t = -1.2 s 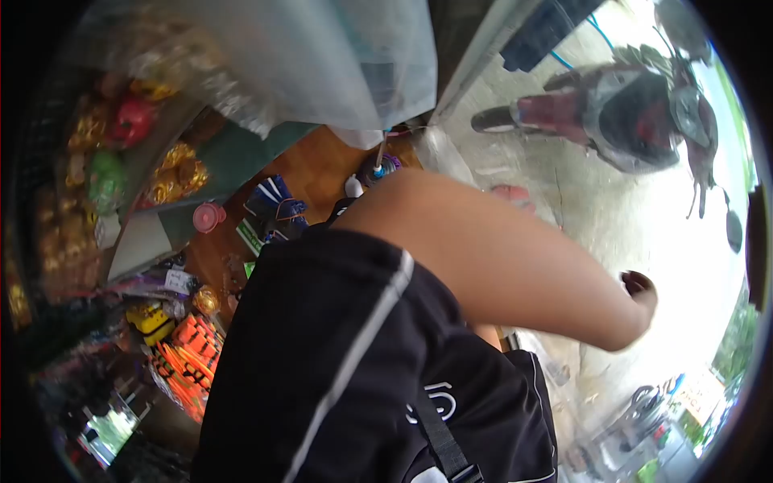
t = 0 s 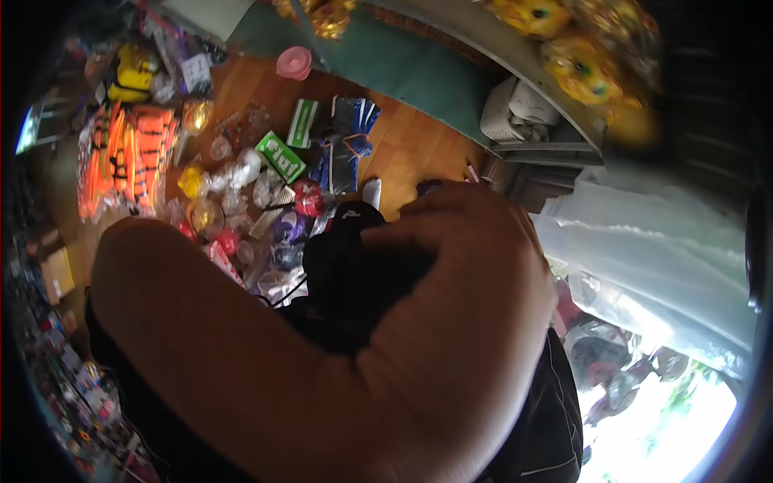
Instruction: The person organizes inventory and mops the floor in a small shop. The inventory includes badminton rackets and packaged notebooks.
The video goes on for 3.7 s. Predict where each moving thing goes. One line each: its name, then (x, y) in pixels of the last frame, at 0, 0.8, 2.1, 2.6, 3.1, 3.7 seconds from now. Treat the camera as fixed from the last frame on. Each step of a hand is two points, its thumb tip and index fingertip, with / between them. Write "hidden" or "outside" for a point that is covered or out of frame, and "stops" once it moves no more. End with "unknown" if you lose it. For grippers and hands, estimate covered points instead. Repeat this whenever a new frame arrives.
dark cleaning rag: hidden (327, 135) (327, 135) (324, 129) (325, 90) (381, 126)
left hand: (468, 216)/(500, 163) (409, 140)/(401, 122) (324, 190)/(320, 190) (329, 148)/(310, 149) (345, 156)/(320, 152) (319, 151)/(311, 161)
right hand: (453, 229)/(454, 224) (431, 114)/(427, 111) (349, 128)/(346, 122) (330, 118)/(319, 109) (328, 91)/(325, 85) (366, 98)/(373, 101)

